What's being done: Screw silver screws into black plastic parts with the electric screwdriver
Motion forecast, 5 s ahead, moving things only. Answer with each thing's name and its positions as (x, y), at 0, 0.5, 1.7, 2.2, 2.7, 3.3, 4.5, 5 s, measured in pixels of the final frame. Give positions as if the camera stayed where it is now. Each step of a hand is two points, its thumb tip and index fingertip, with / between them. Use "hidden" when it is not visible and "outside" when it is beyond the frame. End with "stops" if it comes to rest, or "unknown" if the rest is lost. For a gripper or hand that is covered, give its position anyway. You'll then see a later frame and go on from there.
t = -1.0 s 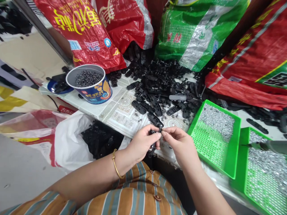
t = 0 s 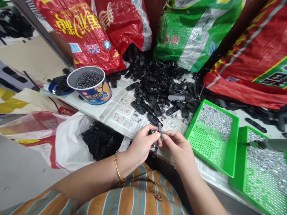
black plastic frame with round knobs: (155, 140) (150, 131) (151, 129) (154, 135) (154, 130) (155, 136) (142, 126) hidden
left hand: (160, 134)/(158, 131) (153, 129)/(153, 130) (159, 137)/(158, 132) (156, 131)/(158, 132) (160, 136)/(161, 133) (159, 140)/(162, 137) (145, 125)/(147, 122) unknown
right hand: (162, 137)/(162, 136) (178, 137)/(178, 136) (160, 137)/(162, 136) (161, 137)/(163, 142) (160, 136)/(163, 141) (161, 140)/(162, 144) unknown

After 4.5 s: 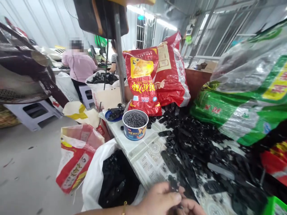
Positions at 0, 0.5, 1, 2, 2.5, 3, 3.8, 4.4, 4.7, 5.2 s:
black plastic frame with round knobs: (176, 197) hidden hidden (145, 165) (173, 195) outside outside outside outside outside
black plastic housing shell: hidden hidden hidden hidden hidden hidden (206, 189) outside outside (198, 211)
handful of black plastic rings: hidden hidden (156, 122) (164, 150) (161, 145) stops

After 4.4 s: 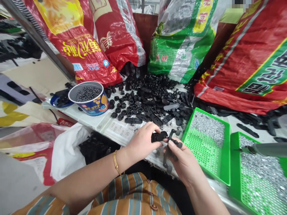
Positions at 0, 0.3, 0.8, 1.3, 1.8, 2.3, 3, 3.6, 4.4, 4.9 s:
black plastic frame with round knobs: (169, 149) (168, 149) (163, 149) (164, 151) (162, 148) (162, 148) (158, 142) (157, 142) (155, 144) (156, 145)
black plastic housing shell: (159, 137) (159, 137) (152, 135) (150, 140) (153, 142) (153, 142) (152, 140) (152, 139) (152, 142) (153, 143)
left hand: (160, 143)/(160, 134) (159, 142)/(160, 133) (159, 141)/(157, 137) (152, 133)/(156, 137) (155, 137)/(158, 136) (156, 139)/(159, 138) (155, 135)/(157, 134) (155, 134)/(157, 133) (154, 134)/(156, 135) (159, 143)/(161, 135)
right hand: (169, 141)/(166, 140) (167, 141)/(165, 141) (161, 143)/(159, 144) (162, 142)/(158, 143) (160, 138)/(157, 138) (159, 140)/(157, 141) (156, 140)/(158, 136) (155, 140)/(159, 138) (156, 139)/(159, 136) (156, 140)/(161, 136)

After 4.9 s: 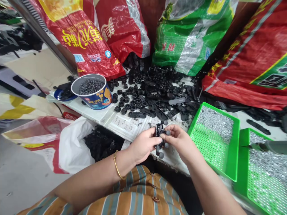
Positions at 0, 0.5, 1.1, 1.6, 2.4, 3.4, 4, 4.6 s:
black plastic frame with round knobs: (161, 140) (158, 138) (153, 138) (150, 134) (148, 133) (152, 129) (152, 126) (154, 126)
black plastic housing shell: (158, 137) (156, 136) (151, 135) (147, 132) (145, 131) (146, 125) (149, 128) (151, 129)
flat black plastic cover: hidden hidden hidden (176, 111) (170, 127) (158, 131) (154, 129) (152, 129)
left hand: (164, 138)/(167, 130) (159, 140)/(158, 125) (153, 135)/(153, 124) (151, 133)/(149, 120) (150, 130)/(145, 120) (152, 126)/(145, 119) (150, 125)/(147, 118) (151, 125)/(148, 121)
right hand: (161, 135)/(166, 131) (159, 134)/(162, 128) (174, 121)/(168, 118) (179, 112)/(175, 111) (173, 128)/(173, 125) (170, 132)/(173, 134) (162, 130)/(165, 131) (161, 129)/(164, 132)

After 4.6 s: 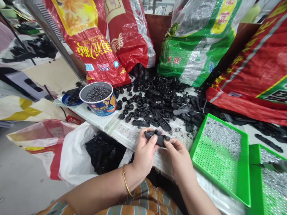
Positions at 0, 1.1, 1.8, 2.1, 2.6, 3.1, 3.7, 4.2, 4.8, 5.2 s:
black plastic frame with round knobs: (158, 137) (159, 153) (164, 143) (165, 144) (168, 143) (166, 149) (165, 149) (165, 148) (164, 154) (175, 156)
black plastic housing shell: (156, 140) (160, 153) (163, 147) (164, 148) (167, 148) (165, 153) (165, 153) (164, 153) (165, 158) (173, 164)
flat black plastic cover: (156, 139) (163, 154) (164, 151) (165, 152) (168, 152) (166, 157) (166, 157) (164, 157) (166, 161) (173, 163)
left hand: (156, 136)/(152, 132) (163, 141)/(164, 143) (155, 151)/(155, 146) (156, 153)/(156, 146) (162, 154)/(158, 150) (157, 159)/(156, 156) (158, 158)/(156, 155) (158, 158)/(154, 155) (161, 164)/(162, 148) (175, 163)/(170, 164)
right hand: (166, 140)/(168, 143) (174, 151)/(169, 138) (176, 152)/(175, 146) (176, 154)/(176, 148) (178, 154)/(178, 149) (176, 159)/(176, 152) (175, 159)/(174, 154) (175, 159)/(176, 155) (171, 163)/(174, 160) unknown

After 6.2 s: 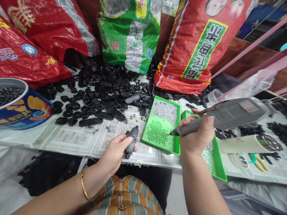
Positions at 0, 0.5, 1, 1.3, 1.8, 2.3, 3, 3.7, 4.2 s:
grey electric screwdriver: (222, 118) (193, 110) (190, 111) (190, 111) hidden (153, 126) (161, 132) hidden (205, 123)
right hand: (210, 118)/(194, 113) (195, 113)/(183, 110) (193, 115)/(182, 110) (193, 114)/(182, 110) (214, 123)/(185, 114) (181, 124)/(159, 117) (155, 136)/(142, 134) (224, 125)/(200, 116) (206, 123)/(191, 117)

